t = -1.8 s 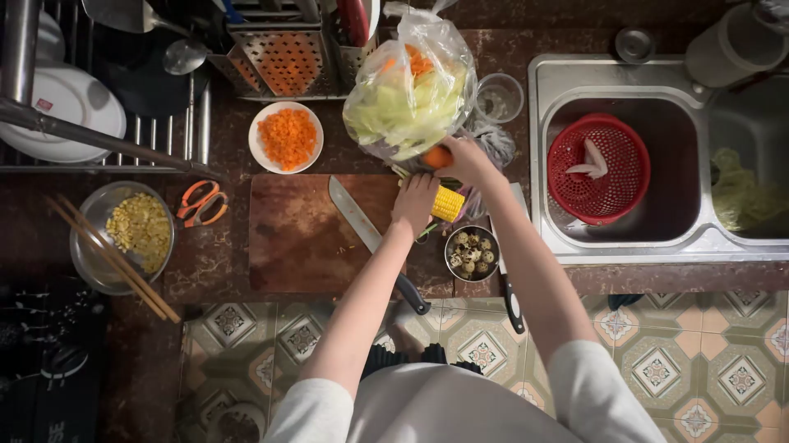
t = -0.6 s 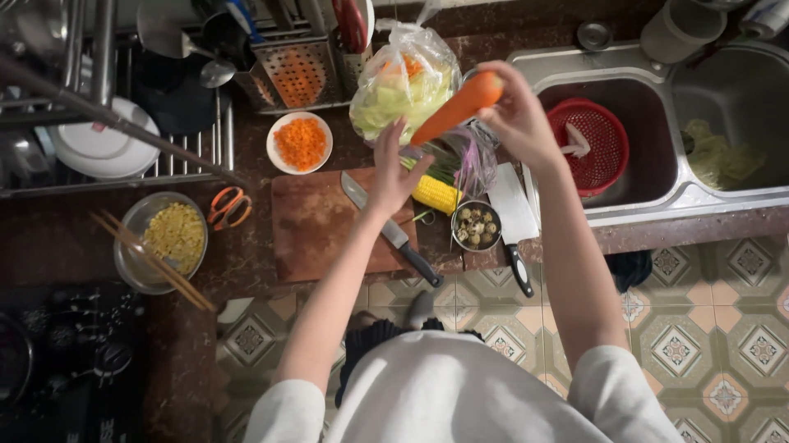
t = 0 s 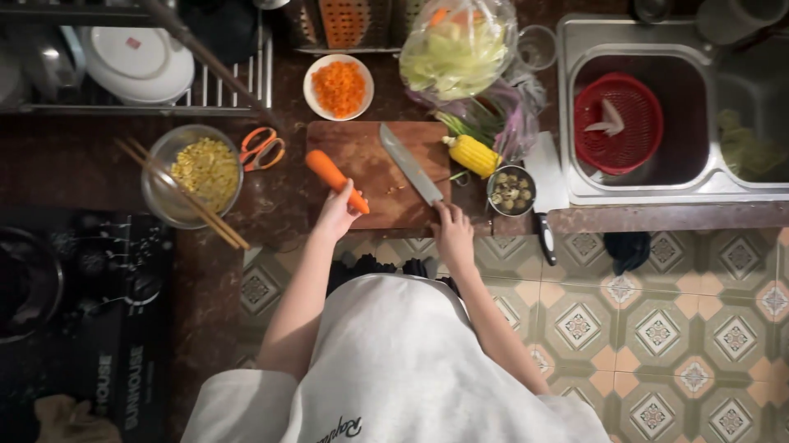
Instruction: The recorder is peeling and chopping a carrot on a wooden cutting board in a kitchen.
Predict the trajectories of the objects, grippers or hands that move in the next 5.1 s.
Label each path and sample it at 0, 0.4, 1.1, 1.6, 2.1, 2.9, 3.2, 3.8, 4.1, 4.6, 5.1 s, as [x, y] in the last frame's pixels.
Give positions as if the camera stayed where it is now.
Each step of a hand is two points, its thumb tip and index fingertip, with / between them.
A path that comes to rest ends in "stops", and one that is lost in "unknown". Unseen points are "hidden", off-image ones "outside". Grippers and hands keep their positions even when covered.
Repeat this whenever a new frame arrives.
carrot with tapered tip: [335, 180] [349, 178] [341, 186] [341, 186] [341, 186] [341, 186] [341, 186] [352, 176] [369, 177] stops
long black-handled knife: [419, 177] [422, 205] [436, 211] [442, 204] [419, 182] [380, 141] [422, 170] [404, 223] [389, 225] stops
left hand: [348, 181]/[349, 182] [348, 198]/[335, 183] [400, 196]/[397, 187] [402, 195]/[399, 192] [358, 118]/[356, 115] [346, 85]/[304, 59] [321, 87]/[316, 59] [345, 195]/[337, 171] [360, 193]/[350, 165] [339, 199]/[326, 172] [350, 190]/[348, 172]
right hand: [433, 226]/[437, 201] [428, 232]/[424, 206] [441, 260]/[444, 233] [447, 256]/[453, 229] [427, 235]/[429, 208] [383, 171]/[380, 147] [414, 213]/[414, 186] [394, 256]/[404, 223] [386, 258]/[389, 228] stops

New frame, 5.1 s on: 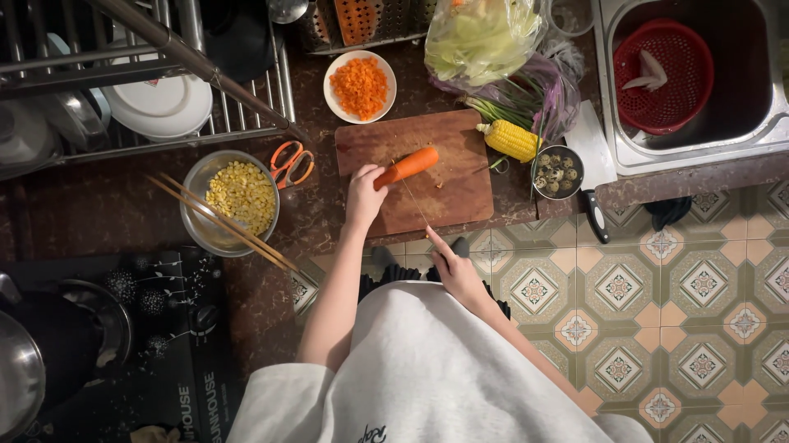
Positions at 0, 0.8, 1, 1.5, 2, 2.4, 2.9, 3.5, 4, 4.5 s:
carrot with tapered tip: [404, 167] [401, 167] [397, 163] [390, 160] [401, 166] [397, 172] [368, 179] [368, 179] [368, 179] [382, 165]
thick carrot half: hidden hidden hidden hidden hidden [425, 151] [421, 151] [552, 87] [523, 86] [523, 86]
long black-handled knife: [419, 212] [412, 201] [409, 199] [407, 194] [421, 198] [408, 177] [454, 215] [653, 178] [668, 170] [587, 167]
left hand: [386, 186]/[382, 167] [385, 179]/[385, 172] [384, 174]/[383, 171] [375, 152]/[370, 136] [386, 175]/[387, 166] [391, 183]/[390, 167] [427, 168]/[405, 132] [558, 90]/[571, 71] [492, 108]/[489, 92] [415, 173]/[402, 176]
right hand: [433, 258]/[431, 226] [427, 247]/[425, 216] [423, 241]/[419, 210] [425, 233]/[417, 201] [435, 243]/[430, 208] [427, 224]/[424, 194] [457, 247]/[459, 219] [620, 240]/[648, 212] [641, 235]/[683, 208] [564, 219]/[599, 186]

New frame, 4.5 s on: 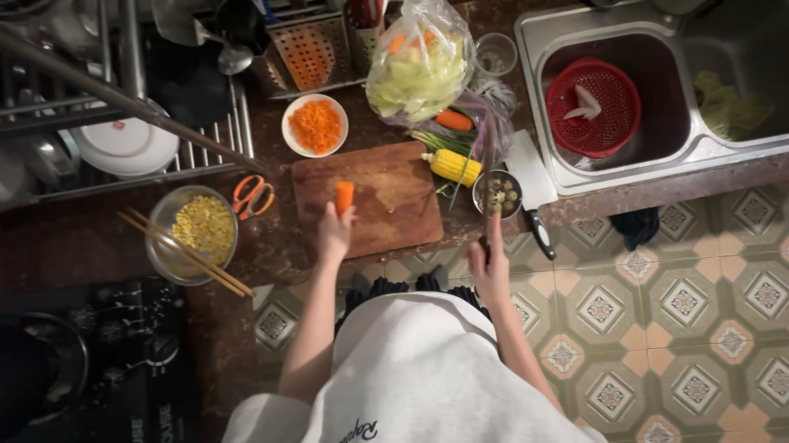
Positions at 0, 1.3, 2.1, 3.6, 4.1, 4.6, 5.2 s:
carrot with tapered tip: [344, 198] [557, 169] [510, 130] [428, 57] [421, 52] [418, 51] [414, 69]
long black-handled knife: [488, 197] [672, 82] [616, 26] [450, 38] [447, 30] [438, 12] [437, 18]
clear plastic bag of vegetable peels: [419, 66] [445, 58] [451, 62] [486, 23] stops
left hand: [351, 207]/[342, 210] [440, 86]/[430, 89] [503, 69]/[491, 45] [459, 24]/[461, 13] [457, 17]/[455, 7] [453, 10]/[459, 5] [437, 26]/[453, 33]
right hand: [474, 245]/[499, 213] [615, 166]/[685, 115] [585, 120]/[654, 42] [510, 72]/[504, 25] [506, 63]/[494, 23] [506, 55]/[489, 19] [497, 56]/[482, 20]

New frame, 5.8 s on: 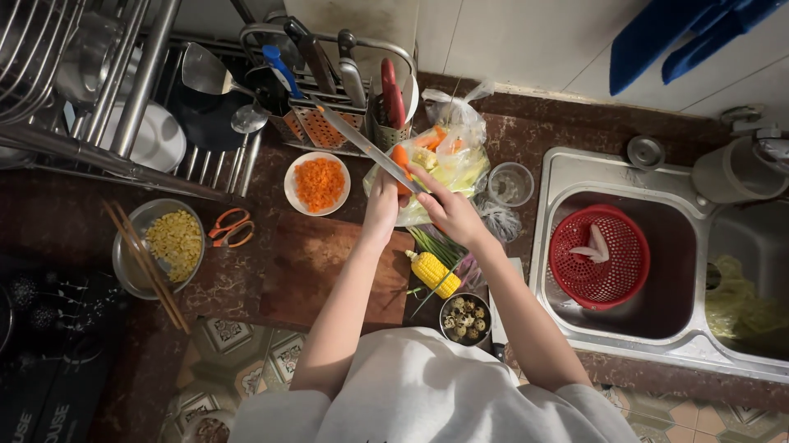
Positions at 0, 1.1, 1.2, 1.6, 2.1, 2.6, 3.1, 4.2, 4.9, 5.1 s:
carrot with tapered tip: [402, 169] [396, 185] [398, 185] [398, 195] [396, 199] [383, 185] [388, 180] [390, 172] [331, 181] [324, 219]
long black-handled knife: [374, 151] [366, 151] [368, 149] [366, 148] [379, 146] [353, 153] [358, 140] [473, 179] [586, 165] [582, 223]
clear plastic bag of vegetable peels: [439, 166] [439, 166] [439, 166] [439, 166] [439, 166] [439, 166] [439, 166] [431, 181] [428, 191] [430, 207]
left hand: [390, 168]/[403, 166] [385, 177]/[398, 164] [386, 177]/[399, 164] [390, 186]/[401, 172] [384, 194]/[399, 177] [379, 187]/[381, 168] [390, 191]/[386, 168] [388, 169]/[394, 173] [327, 177]/[341, 173] [318, 214]/[328, 208]
right hand: [418, 197]/[413, 166] [410, 197]/[407, 171] [409, 195]/[408, 170] [409, 191]/[411, 164] [415, 177]/[413, 174] [406, 192]/[400, 160] [406, 184]/[401, 158] [444, 184]/[469, 144] [512, 210]/[592, 187] [510, 264]/[576, 237]

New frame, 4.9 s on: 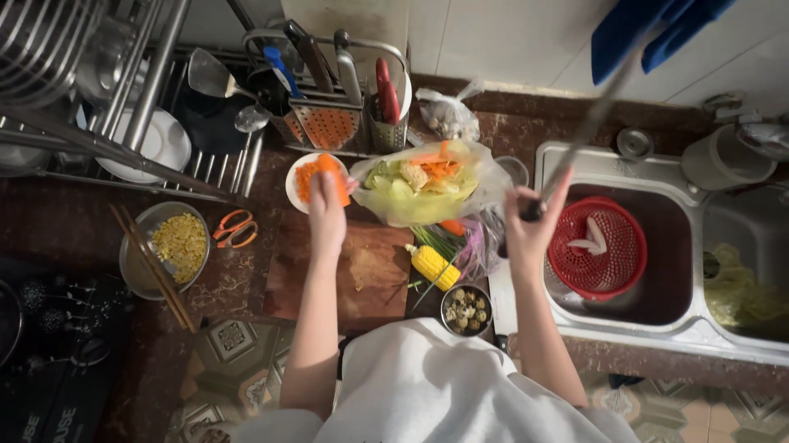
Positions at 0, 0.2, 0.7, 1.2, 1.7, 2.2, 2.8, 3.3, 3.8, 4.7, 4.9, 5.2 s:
carrot with tapered tip: [333, 178] [327, 216] [449, 179] [447, 204] [397, 180] [370, 155] [369, 171] [377, 184] [393, 222] [301, 131] [288, 140] [321, 232]
long black-handled knife: [573, 150] [575, 208] [552, 223] [562, 213] [531, 212] [572, 151] [566, 181] [510, 198] [526, 147] [480, 131] [483, 130] [460, 148]
clear plastic bag of vegetable peels: [425, 182] [428, 199] [423, 220] [436, 221] [435, 208] [422, 206] [419, 216] [421, 213] [417, 197] [372, 202] [370, 185] [376, 209]
left hand: [329, 174]/[342, 171] [321, 211]/[331, 206] [459, 194]/[441, 176] [450, 214]/[448, 187] [402, 191]/[390, 168] [390, 165]/[368, 141] [389, 184]/[372, 153] [399, 193]/[383, 178] [403, 233]/[391, 219] [323, 142]/[334, 129] [309, 144]/[317, 130] [337, 239]/[340, 228]
right hand: [506, 198]/[580, 170] [508, 252]/[570, 222] [496, 282]/[553, 254] [505, 273]/[563, 245] [494, 261]/[545, 232] [504, 208]/[568, 166] [491, 239]/[512, 223] [473, 268]/[513, 225] [459, 214]/[482, 200] [454, 152]/[501, 107] [454, 139]/[509, 96] [439, 211]/[476, 163]

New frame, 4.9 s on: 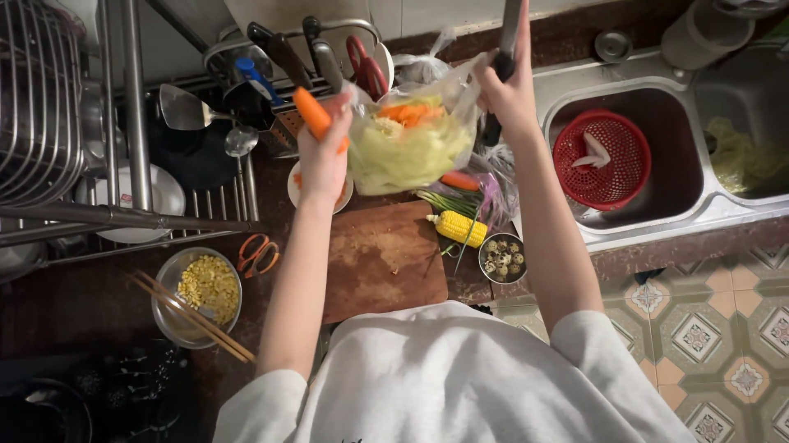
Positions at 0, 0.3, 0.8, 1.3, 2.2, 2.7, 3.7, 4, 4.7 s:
carrot with tapered tip: [317, 117] [364, 205] [356, 177] [485, 203] [389, 196] [362, 161] [388, 161] [390, 160] [396, 164]
long black-handled knife: [507, 49] [480, 79] [524, 55] [385, 63] [480, 94] [451, 157] [359, 173] [360, 163] [370, 157]
clear plastic bag of vegetable peels: [411, 139] [415, 165] [430, 159] [445, 152] [410, 159] [425, 159] stops
left hand: [341, 114]/[342, 98] [384, 208]/[381, 197] [379, 184]/[383, 170] [506, 223]/[499, 174] [401, 201]/[398, 173] [367, 155]/[373, 158] [374, 161]/[385, 143] [376, 160]/[391, 154] [385, 160]/[396, 156]
right hand: [478, 68]/[527, 5] [474, 150]/[500, 89] [496, 122]/[534, 57] [413, 100]/[393, 9] [449, 175]/[489, 120] [456, 211]/[479, 176] [411, 217]/[405, 180] [408, 210]/[408, 177] [415, 206]/[411, 174]

